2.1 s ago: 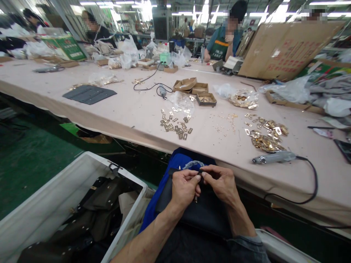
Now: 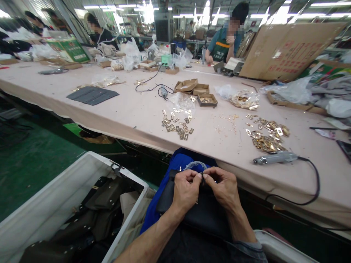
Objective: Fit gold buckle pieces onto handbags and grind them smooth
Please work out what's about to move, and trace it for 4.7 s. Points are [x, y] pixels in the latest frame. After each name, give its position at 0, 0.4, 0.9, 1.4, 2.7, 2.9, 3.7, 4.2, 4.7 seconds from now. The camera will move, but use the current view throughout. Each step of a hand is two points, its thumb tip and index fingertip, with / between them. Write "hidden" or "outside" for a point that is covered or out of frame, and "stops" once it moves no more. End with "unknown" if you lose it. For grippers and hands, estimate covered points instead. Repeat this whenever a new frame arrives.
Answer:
black handbag: [197, 207] [196, 208] [198, 208] [194, 194] [188, 194] [189, 195] [191, 197] stops
gold buckle piece: hidden hidden hidden hidden [194, 136] [199, 137] [197, 161] [194, 171] [193, 172]
left hand: [201, 175]/[203, 180] [200, 175]/[201, 182] [205, 180]/[206, 177] [201, 172]/[198, 176] [195, 170]/[193, 173] [194, 169]/[193, 173] [194, 171]/[198, 169] stops
right hand: [204, 175]/[204, 175] [201, 175]/[204, 176] [206, 170]/[206, 170] [198, 156]/[198, 160] [194, 134]/[196, 134] [199, 136]/[200, 138] [198, 162]/[199, 158] [194, 166]/[195, 166] [194, 165]/[195, 166]

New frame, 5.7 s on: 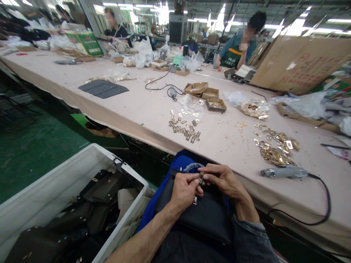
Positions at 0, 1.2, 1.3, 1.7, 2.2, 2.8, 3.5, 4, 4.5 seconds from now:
black handbag: [196, 207] [197, 207] [197, 207] [197, 209] [198, 207] [198, 208] [196, 206] [202, 200] [200, 201]
left hand: [201, 179]/[207, 177] [202, 177]/[204, 175] [202, 177]/[204, 176] [202, 179]/[204, 179] [203, 176]/[205, 175] [202, 176]/[204, 174] [204, 174]/[203, 174] [208, 177]/[203, 175] [208, 178]/[203, 176]
right hand: [205, 176]/[198, 170] [203, 176]/[196, 170] [202, 178]/[196, 171] [202, 180]/[199, 177] [204, 175]/[198, 171] [204, 174]/[197, 170] [203, 175]/[196, 171] [256, 157]/[258, 156] unknown

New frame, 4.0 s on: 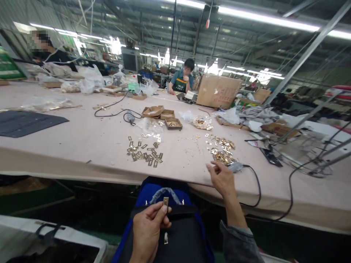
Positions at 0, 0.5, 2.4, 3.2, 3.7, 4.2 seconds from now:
gray corded rotary tool: [235, 168] hidden [213, 161] [214, 162] [217, 163] [221, 166]

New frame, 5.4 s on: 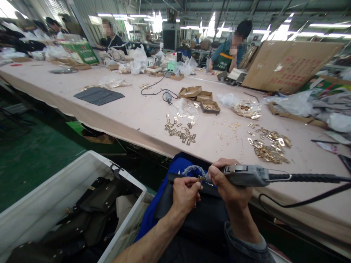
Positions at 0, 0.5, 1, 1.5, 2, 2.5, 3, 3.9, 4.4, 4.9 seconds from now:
black handbag: [193, 209] [193, 211] [193, 211] [195, 210] [196, 203] [196, 200] [195, 201] [196, 201] [195, 202] [195, 206]
gray corded rotary tool: [240, 175] [237, 175] [243, 177] [290, 162] [262, 152] [257, 151] [256, 152] [259, 153] [260, 157] [241, 172]
left hand: [201, 183]/[203, 184] [200, 185]/[203, 187] [200, 184]/[202, 186] [201, 180]/[202, 181] [202, 178]/[202, 179] [202, 177]/[202, 180] [202, 177]/[201, 179] [201, 178]/[201, 179] [204, 177]/[202, 176] [202, 178]/[202, 174]
right hand: [213, 168]/[217, 167] [206, 174]/[209, 173] [215, 161]/[219, 167] [267, 147]/[277, 150] [266, 139]/[269, 148] [259, 141]/[264, 151] [257, 142]/[263, 151] [259, 143]/[264, 151] [259, 144]/[265, 150] [238, 162]/[242, 164]

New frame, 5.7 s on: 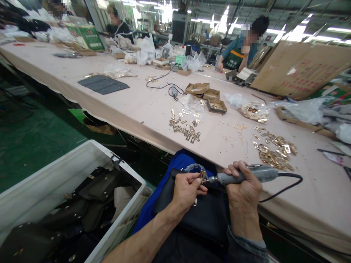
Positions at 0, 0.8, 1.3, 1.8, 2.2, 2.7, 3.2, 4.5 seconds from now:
gray corded rotary tool: [245, 176] [250, 180] [248, 190] [228, 176] [215, 168] [215, 163] [211, 162] [295, 179]
left hand: [205, 177]/[205, 176] [202, 178]/[203, 175] [199, 177]/[200, 175] [201, 182]/[206, 179] [201, 184]/[203, 183] [200, 187]/[204, 183] [201, 186]/[202, 184] [202, 176]/[202, 176]
right hand: [239, 165]/[245, 167] [241, 169]/[248, 170] [230, 175]/[234, 176] unknown

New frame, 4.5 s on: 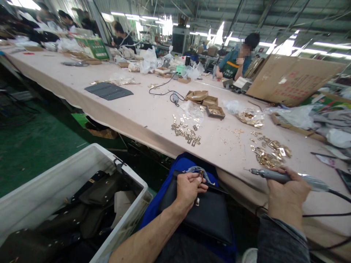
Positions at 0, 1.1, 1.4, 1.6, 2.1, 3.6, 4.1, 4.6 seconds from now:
black handbag: [197, 208] [198, 208] [198, 208] [198, 209] [198, 209] [199, 205] [206, 206] [211, 205]
gold buckle piece: [201, 175] [203, 177] [203, 176] [203, 177] [203, 179] [203, 167] [206, 170] [208, 180]
gray corded rotary tool: [288, 178] [244, 178] [235, 175] [221, 171] [284, 184] hidden [274, 170] [275, 171]
left hand: [204, 176]/[204, 177] [202, 178]/[204, 175] [203, 180]/[205, 178] [202, 181]/[205, 181] [201, 186]/[204, 178] [205, 167]/[203, 173] [209, 173]/[208, 174] [205, 181]/[213, 184]
right hand: [285, 165]/[295, 176] [222, 168]/[228, 168] [207, 171]/[212, 169] [201, 173]/[206, 172] [259, 177]/[268, 172] unknown

